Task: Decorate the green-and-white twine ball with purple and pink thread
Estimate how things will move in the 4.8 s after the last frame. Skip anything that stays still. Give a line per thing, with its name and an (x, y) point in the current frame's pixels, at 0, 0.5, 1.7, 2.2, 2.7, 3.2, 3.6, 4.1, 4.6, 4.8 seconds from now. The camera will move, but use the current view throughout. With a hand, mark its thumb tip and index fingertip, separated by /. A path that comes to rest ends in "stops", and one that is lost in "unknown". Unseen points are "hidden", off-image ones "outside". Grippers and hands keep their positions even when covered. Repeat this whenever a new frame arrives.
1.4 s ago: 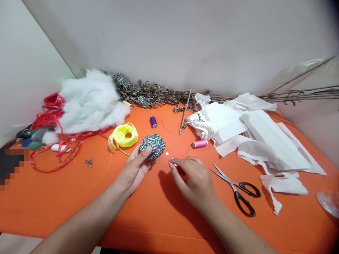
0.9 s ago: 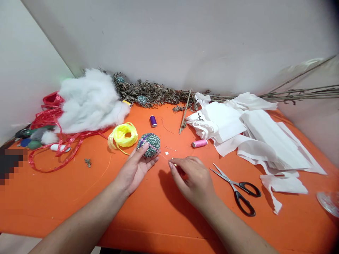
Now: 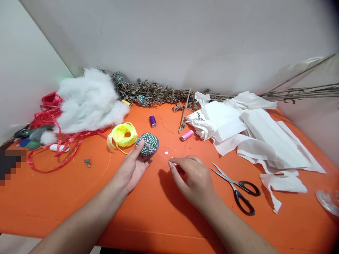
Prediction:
pink thread spool: (186, 135) (185, 134) (184, 138) (185, 138) (192, 136) stops
left hand: (144, 140)/(146, 139) (147, 142)/(147, 140) (145, 142)/(145, 138) (149, 146)/(147, 141) (142, 139)/(149, 139) stops

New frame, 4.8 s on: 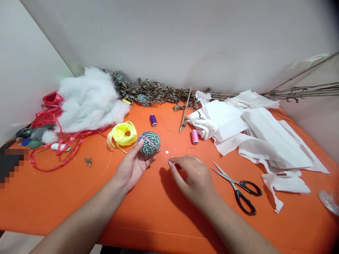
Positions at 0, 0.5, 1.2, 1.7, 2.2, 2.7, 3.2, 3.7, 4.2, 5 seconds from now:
pink thread spool: (194, 136) (197, 142) (199, 142) (199, 143) (197, 142) (196, 142) (195, 142) (195, 141) (196, 142) (193, 139)
left hand: (144, 140)/(148, 137) (142, 139)/(149, 140) (143, 140)/(143, 135) (140, 138)/(148, 139) (148, 144)/(151, 141) (142, 138)/(149, 139) (136, 135)/(144, 137) (146, 140)/(145, 139) (136, 136)/(146, 139) (142, 138)/(142, 137)

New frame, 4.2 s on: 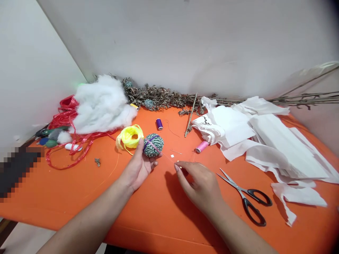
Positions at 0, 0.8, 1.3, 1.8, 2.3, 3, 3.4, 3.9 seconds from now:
pink thread spool: (202, 147) (199, 144) (194, 138) (193, 140) (196, 140) (199, 140) stops
left hand: (144, 139)/(153, 142) (149, 141)/(149, 140) (146, 139)/(151, 139) (150, 143)/(153, 143) (142, 138)/(153, 141) stops

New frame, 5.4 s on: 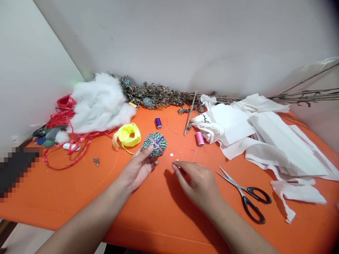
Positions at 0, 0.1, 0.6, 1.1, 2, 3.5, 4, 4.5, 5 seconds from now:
pink thread spool: (199, 139) (199, 140) (201, 145) (206, 149) (209, 149) stops
left hand: (153, 146)/(153, 144) (152, 144)/(154, 143) (148, 142)/(152, 140) (150, 142)/(150, 139) (148, 140)/(152, 140) (147, 139)/(153, 139) (152, 145)/(152, 142) (149, 142)/(155, 142) (147, 140)/(152, 139)

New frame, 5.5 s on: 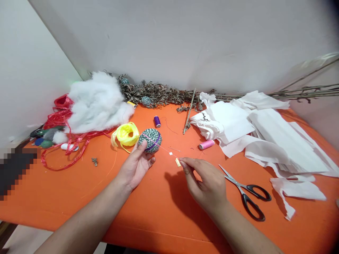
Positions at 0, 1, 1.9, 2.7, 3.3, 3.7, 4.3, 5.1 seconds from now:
green-and-white twine ball: (150, 140) (149, 141) (152, 142) (156, 145) (160, 148) (161, 149) (158, 147) (157, 145)
left hand: (147, 141)/(147, 139) (145, 139)/(148, 137) (144, 139)/(152, 138) (155, 152)/(154, 141) (153, 145)/(159, 143) (158, 151)/(160, 145) (149, 141)/(162, 143) (147, 141)/(155, 141)

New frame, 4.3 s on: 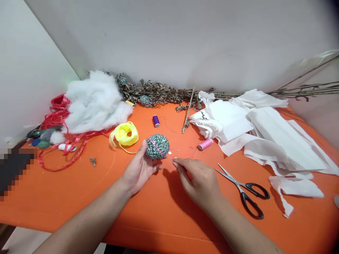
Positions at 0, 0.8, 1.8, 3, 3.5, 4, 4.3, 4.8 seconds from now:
left hand: (148, 140)/(161, 142) (146, 140)/(154, 140) (144, 140)/(153, 139) (155, 148)/(156, 145) (154, 147)/(153, 140) (148, 140)/(153, 141) (145, 140)/(153, 140) (153, 146)/(155, 144)

